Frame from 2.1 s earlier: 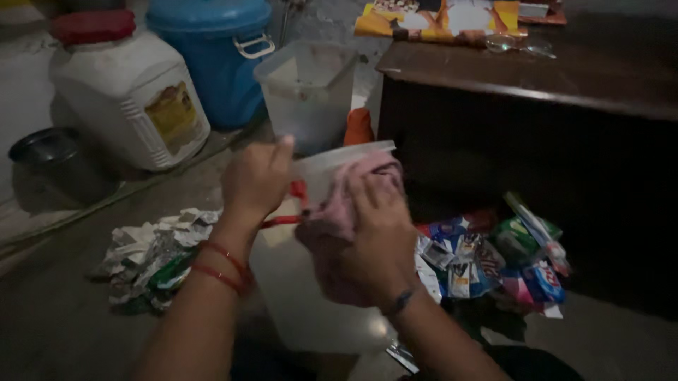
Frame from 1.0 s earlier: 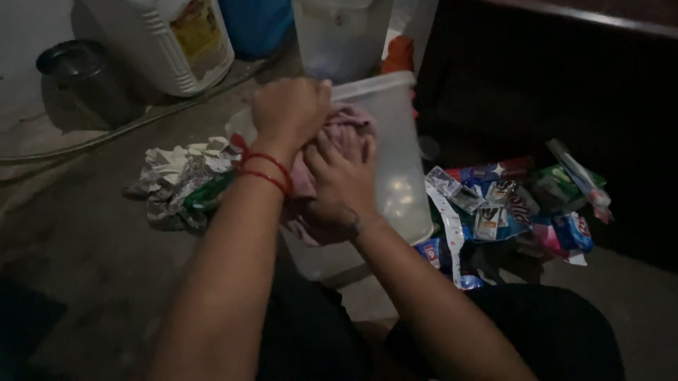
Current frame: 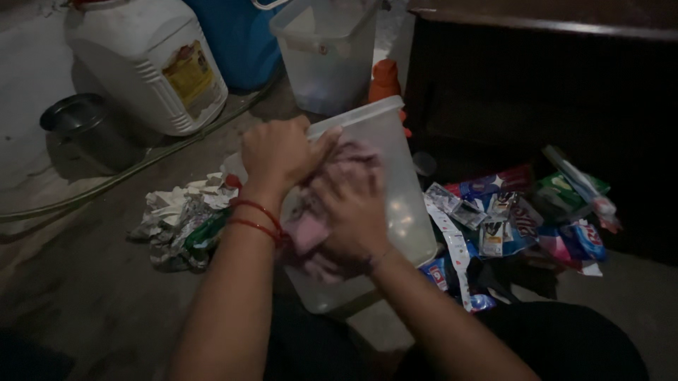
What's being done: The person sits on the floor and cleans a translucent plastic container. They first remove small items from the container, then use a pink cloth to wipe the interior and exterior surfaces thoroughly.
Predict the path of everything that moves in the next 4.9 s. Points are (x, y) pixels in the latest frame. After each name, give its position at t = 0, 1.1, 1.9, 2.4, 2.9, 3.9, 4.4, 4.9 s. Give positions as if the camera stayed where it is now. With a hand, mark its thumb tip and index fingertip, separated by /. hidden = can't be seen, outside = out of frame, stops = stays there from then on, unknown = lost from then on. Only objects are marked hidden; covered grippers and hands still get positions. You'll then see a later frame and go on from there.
translucent plastic container with red handles: (344, 203) (315, 196) (329, 206) (337, 210) (342, 207) (330, 216) (359, 197) (341, 181)
pink cloth: (334, 206) (343, 254) (390, 204) (380, 175) (395, 195) (430, 229) (429, 192) (407, 197)
left hand: (340, 131)/(303, 142) (270, 124)/(252, 149) (320, 127)/(298, 149) (337, 124)/(311, 143) (341, 128)/(314, 142) (446, 143)/(405, 158) (426, 115)/(390, 123) (262, 125)/(267, 154)
right hand: (310, 225)/(311, 179) (326, 283)/(324, 249) (359, 230)/(378, 191) (348, 191)/(365, 140) (401, 177)/(423, 164) (434, 201)/(423, 198) (438, 176)/(444, 155) (408, 183)/(419, 168)

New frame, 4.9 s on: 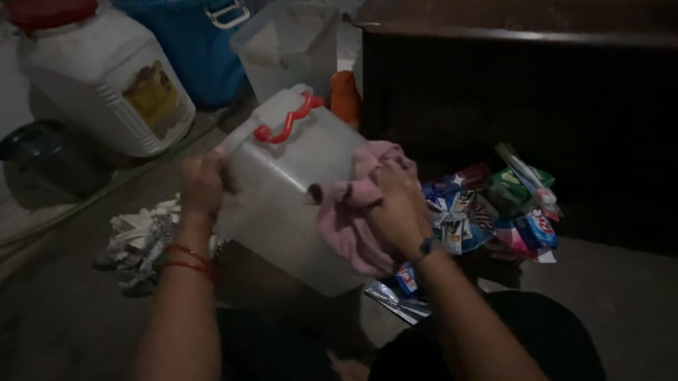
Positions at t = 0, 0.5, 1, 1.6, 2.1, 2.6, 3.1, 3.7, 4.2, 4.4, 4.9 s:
translucent plastic container with red handles: (302, 196) (336, 205) (320, 207) (313, 205) (330, 192) (338, 209) (334, 215) (341, 211) (334, 217) (326, 223) (302, 237)
pink cloth: (362, 206) (302, 227) (325, 197) (372, 181) (324, 201) (396, 169) (334, 113) (388, 135) (371, 138) (377, 145) (382, 158)
left hand: (218, 149)/(227, 176) (296, 107)/(292, 121) (285, 113)/(267, 129) (279, 118)/(251, 135) (285, 111)/(260, 132) (309, 113)/(296, 133) (310, 106)/(295, 132) (326, 116)/(300, 139) (314, 121)/(297, 141) (304, 123)/(292, 137) (271, 143)/(267, 153)
right hand: (361, 193)/(372, 178) (314, 262)/(277, 226) (325, 176)/(314, 145) (383, 158)/(393, 162) (322, 227)/(322, 190) (408, 146)/(420, 144) (321, 151)/(325, 126) (385, 108)/(383, 105) (367, 146)/(363, 112) (369, 130)/(362, 96) (356, 129)/(354, 125)

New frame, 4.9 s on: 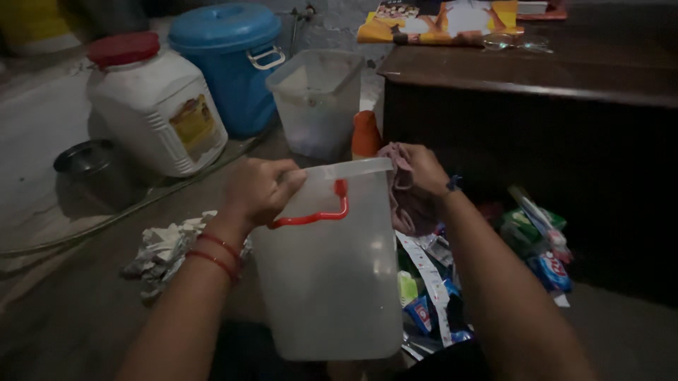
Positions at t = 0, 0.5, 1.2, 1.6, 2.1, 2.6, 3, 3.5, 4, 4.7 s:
translucent plastic container with red handles: (326, 259) (354, 268) (345, 259) (315, 244) (345, 228) (382, 225) (407, 244) (403, 251) (378, 245) (395, 254)
pink cloth: (405, 190) (371, 210) (433, 212) (388, 237) (387, 288) (402, 315) (358, 300) (356, 292) (355, 243) (383, 248)
left hand: (306, 171)/(300, 179) (363, 135)/(345, 161) (310, 144)/(304, 167) (388, 184)/(374, 195) (353, 212)/(348, 215) (341, 199)/(332, 143) (354, 212)/(361, 168) (351, 215)/(359, 189) (324, 225)/(339, 194) (336, 237)/(349, 200)
right hand: (382, 162)/(380, 158) (359, 193)/(368, 175) (441, 194)/(431, 172) (391, 210)/(399, 204) (387, 275)/(389, 266) (400, 299)/(374, 276) (339, 275)/(329, 284) (358, 325)/(341, 304) (362, 271)/(337, 255) (366, 253)/(378, 235)

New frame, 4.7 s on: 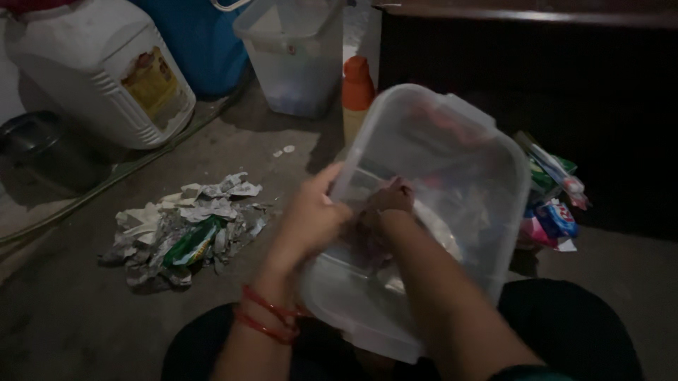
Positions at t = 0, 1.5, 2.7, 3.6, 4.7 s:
translucent plastic container with red handles: (413, 222) (400, 227) (361, 217) (355, 212) (353, 197)
pink cloth: (383, 212) (338, 237) (374, 186) (369, 311) (302, 222)
left hand: (345, 208)/(355, 164) (331, 219)/(340, 175) (314, 215)/(330, 167) (295, 193)/(301, 147) (301, 180)/(320, 140)
right hand: (366, 218)/(377, 198) (306, 266)/(309, 245) (331, 197)/(345, 165) (375, 315)/(345, 287) (291, 220)/(291, 207)

